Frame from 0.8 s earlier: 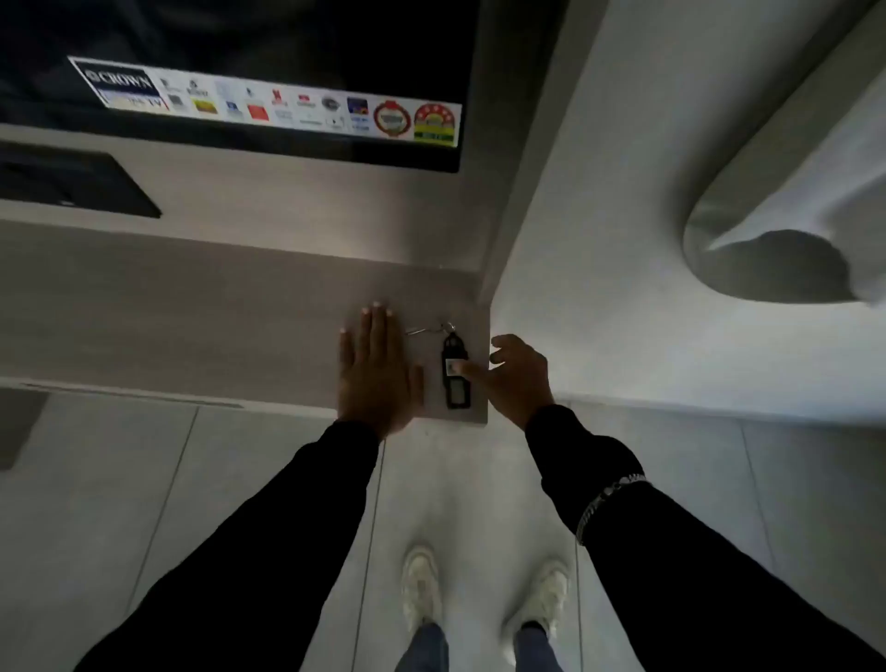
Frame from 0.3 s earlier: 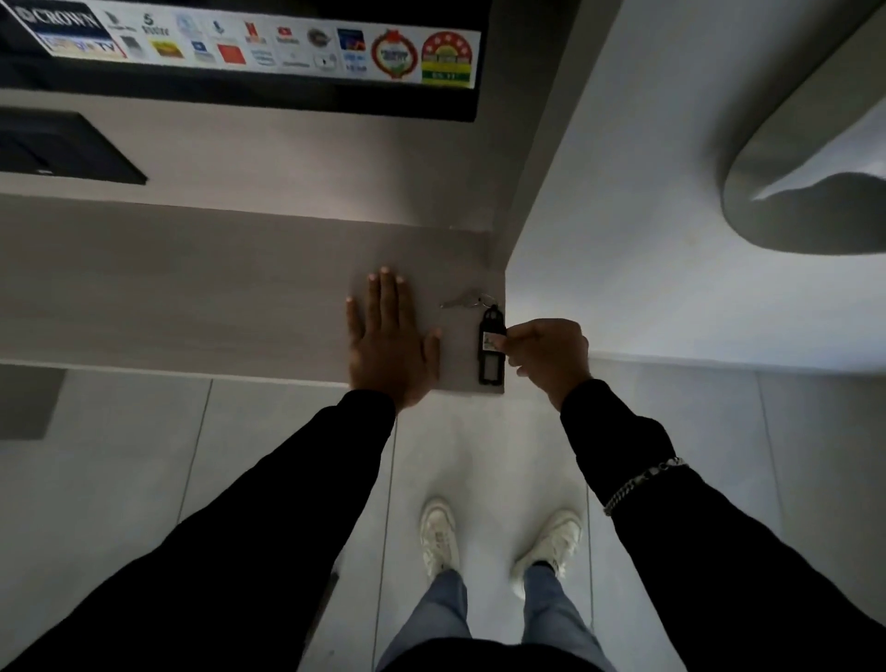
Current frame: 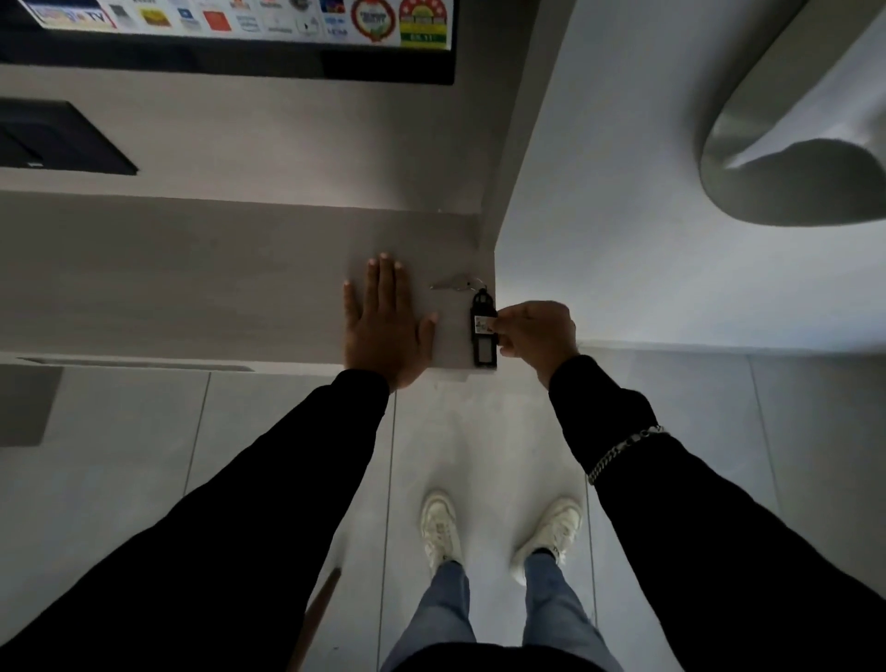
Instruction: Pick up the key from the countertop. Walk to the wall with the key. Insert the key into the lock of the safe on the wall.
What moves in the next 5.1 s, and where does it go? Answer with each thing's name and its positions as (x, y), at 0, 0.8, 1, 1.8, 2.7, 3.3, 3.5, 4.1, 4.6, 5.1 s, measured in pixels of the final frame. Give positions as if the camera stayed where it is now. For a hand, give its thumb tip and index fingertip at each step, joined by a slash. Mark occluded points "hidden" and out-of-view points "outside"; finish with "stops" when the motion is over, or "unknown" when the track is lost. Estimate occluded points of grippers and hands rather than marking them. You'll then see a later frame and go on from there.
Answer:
key with black fob and white label: (483, 326) (680, 404) (883, 488) outside outside outside hidden hidden hidden hidden
left hand: (431, 312)/(393, 267) (604, 395)/(592, 338) (769, 450)/(763, 383) outside outside unknown
right hand: (492, 326)/(496, 330) (696, 409)/(701, 403) outside outside outside unknown

